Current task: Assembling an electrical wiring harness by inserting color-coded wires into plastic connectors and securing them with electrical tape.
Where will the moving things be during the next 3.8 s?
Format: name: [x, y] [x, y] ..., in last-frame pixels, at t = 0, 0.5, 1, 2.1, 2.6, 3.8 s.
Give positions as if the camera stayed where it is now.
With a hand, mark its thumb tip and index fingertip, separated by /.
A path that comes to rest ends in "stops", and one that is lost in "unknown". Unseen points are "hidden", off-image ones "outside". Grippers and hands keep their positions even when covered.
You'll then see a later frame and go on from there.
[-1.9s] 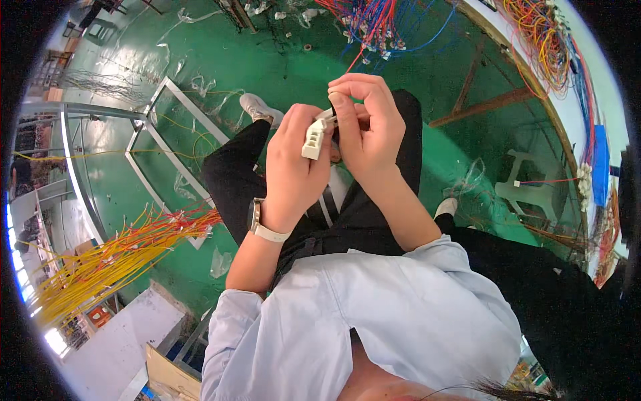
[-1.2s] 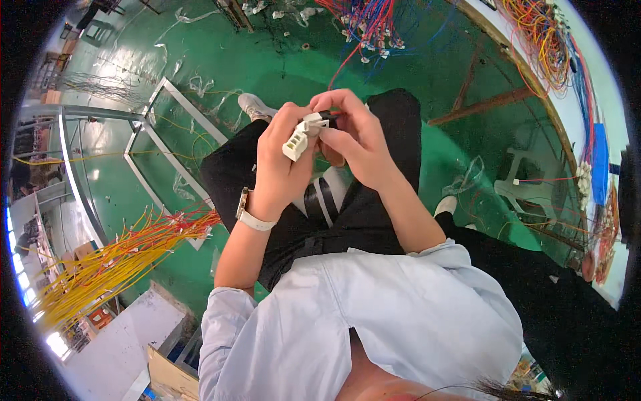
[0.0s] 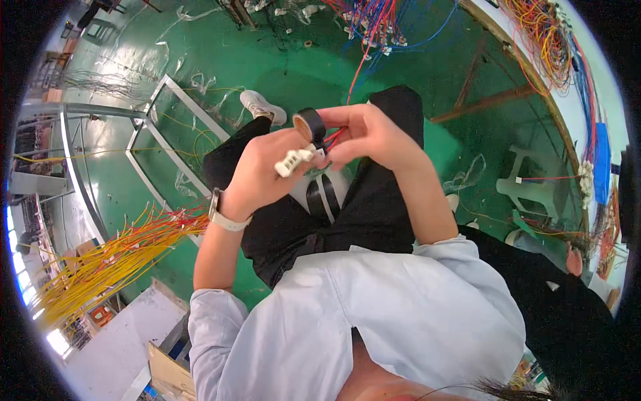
wire harness with white connectors: [298, 160] [297, 188] [286, 177] [274, 163] [260, 159] [296, 184]
black electrical tape roll: [309, 125] [329, 175] [328, 168] [333, 165] [306, 170] [299, 133]
left hand: [311, 162]/[308, 155] [289, 178]/[289, 167] [294, 168]/[282, 161] [290, 151]/[286, 158] [267, 143]/[277, 135] [310, 178]/[300, 171]
right hand: [332, 144]/[311, 121] [330, 170]/[317, 155] [315, 176]/[331, 151] [310, 160]/[317, 154] [316, 157]/[318, 130] [300, 145]/[300, 132]

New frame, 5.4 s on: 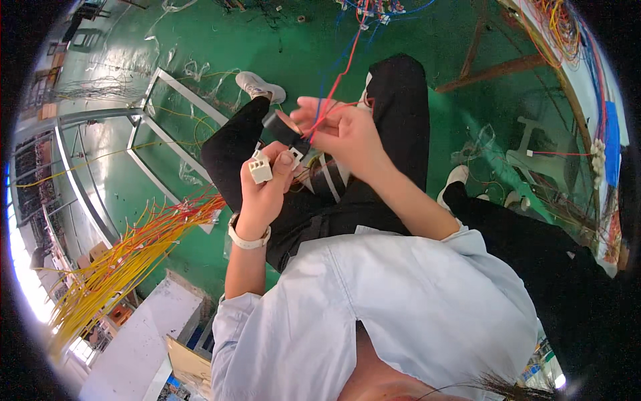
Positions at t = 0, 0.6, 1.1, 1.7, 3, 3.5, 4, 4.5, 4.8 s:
wire harness with white connectors: [275, 164] [272, 161] [272, 156] [307, 168] [277, 184] [278, 189] [293, 184] [280, 189] [275, 188]
black electrical tape roll: [281, 127] [320, 154] [291, 125] [326, 148] [290, 139] [324, 167] [321, 140] [339, 161] [309, 141]
left hand: [287, 153]/[293, 164] [286, 146]/[295, 159] [283, 146]/[287, 157] [311, 167]/[317, 133] [297, 181]/[301, 199] [295, 179]/[302, 184] [317, 182]/[320, 199] [299, 186]/[304, 203] [298, 189]/[303, 205]
right hand: [309, 137]/[302, 109] [321, 149]/[302, 145] [312, 133]/[302, 101] [327, 161]/[316, 124] [308, 154]/[294, 126] [341, 165]/[309, 137] [329, 165]/[307, 112] [340, 187]/[318, 163] [330, 161]/[302, 146]

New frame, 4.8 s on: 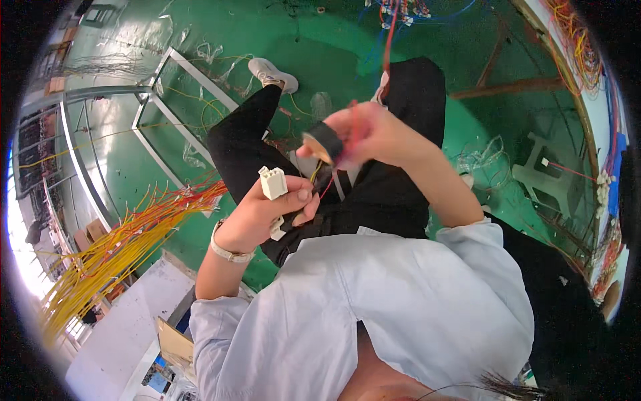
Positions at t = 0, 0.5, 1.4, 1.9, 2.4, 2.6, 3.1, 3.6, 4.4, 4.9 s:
wire harness with white connectors: [283, 188] [343, 178] [313, 169] [306, 173] [337, 162] [327, 152] [300, 156] [292, 154] [284, 177] [279, 177]
black electrical tape roll: [322, 142] [392, 178] [380, 171] [338, 132] [362, 136] [370, 146] [323, 131] [336, 144] [361, 165] [376, 162]
left hand: [308, 192]/[310, 209] [364, 185]/[360, 167] [334, 167]/[342, 173] [329, 174]/[331, 187] [349, 161]/[346, 144] [342, 149]/[340, 139] [321, 151]/[324, 168] [310, 145]/[316, 163] [305, 172]/[307, 193] [305, 170]/[306, 190]
right hand: [342, 165]/[314, 147] [383, 150]/[371, 137] [383, 150]/[360, 155] [355, 155]/[328, 122] [370, 139]/[353, 120] [363, 167]/[362, 145] [361, 127]/[340, 127] [335, 156]/[329, 111] [358, 187]/[335, 124] [381, 160]/[351, 152]

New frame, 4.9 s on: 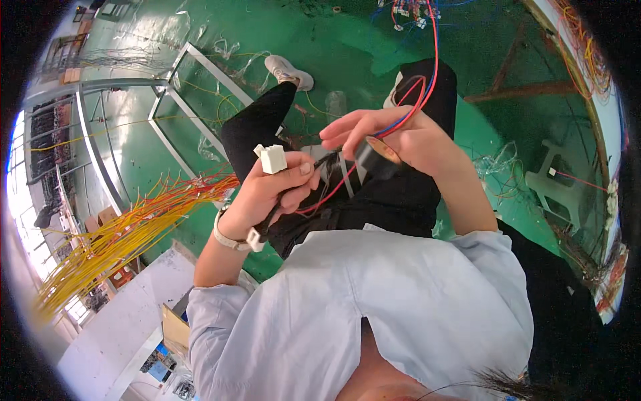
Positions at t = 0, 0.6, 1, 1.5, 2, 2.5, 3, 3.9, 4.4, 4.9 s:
wire harness with white connectors: [284, 168] [376, 146] [375, 157] [409, 144] [373, 122] [365, 114] [345, 139] [338, 152] [247, 194] [272, 170]
black electrical tape roll: [378, 157] [426, 159] [418, 172] [424, 182] [405, 162] hidden hidden hidden hidden hidden
left hand: [310, 163]/[311, 183] [402, 153]/[394, 156] [400, 160]/[391, 171] [431, 156]/[427, 162] [393, 114]/[398, 131] [385, 106]/[391, 119] [367, 132]/[371, 148] [358, 147]/[363, 164] [286, 201]/[279, 215] [291, 146]/[301, 173]
right hand: [383, 155]/[353, 146] [440, 151]/[416, 138] [425, 172]/[410, 163] [417, 173]/[418, 144] [401, 145]/[392, 146] [391, 141]/[389, 148] [382, 138]/[383, 142] [384, 158]/[373, 144] [495, 176]/[493, 183] [459, 1]/outside

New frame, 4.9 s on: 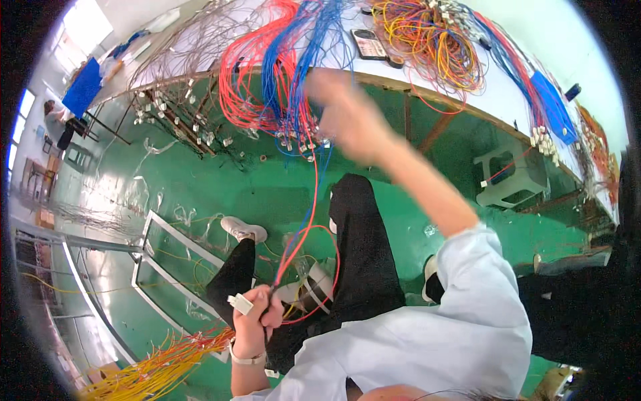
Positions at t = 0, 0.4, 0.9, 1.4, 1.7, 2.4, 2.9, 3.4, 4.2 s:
wire harness with white connectors: [255, 305] [240, 295] [263, 344] [271, 274] [321, 318] [263, 264] [311, 325] [194, 289] [226, 309]
left hand: [262, 287]/[275, 301] [202, 306]/[227, 273] [245, 332]/[263, 340] [264, 258]/[284, 255] [326, 316]/[328, 322] [256, 249]/[276, 241] [309, 328]/[315, 328] [187, 268]/[195, 276] [220, 299]/[231, 300]
right hand: [329, 137]/[321, 102] [271, 287]/[266, 283] [300, 218]/[310, 200] [314, 326]/[317, 323] [326, 207]/[311, 201] [310, 335]/[313, 332] [323, 168]/[307, 174] [352, 330]/[363, 334] [283, 313]/[289, 320]

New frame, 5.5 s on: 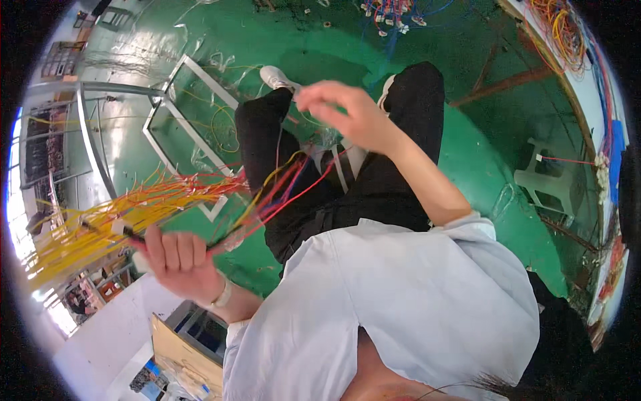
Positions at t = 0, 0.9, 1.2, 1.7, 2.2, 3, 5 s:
wire harness with white connectors: [175, 251] [141, 365] [151, 284] [272, 82] [370, 161] [254, 93] [266, 150]
clear plastic strip: hidden hidden hidden [219, 46] [219, 46] [219, 46] [318, 40]
left hand: [137, 243]/[159, 260] [113, 389]/[124, 386] [112, 290]/[119, 285] [273, 64]/[287, 59] [369, 162]/[381, 150] [255, 79]/[266, 76] [279, 139]/[288, 140]
right hand: [313, 115]/[307, 112] [311, 119]/[311, 120] [349, 55]/[348, 60] [390, 130]/[377, 133] [301, 70]/[301, 93] [413, 127]/[377, 110] [340, 5]/[336, 3]

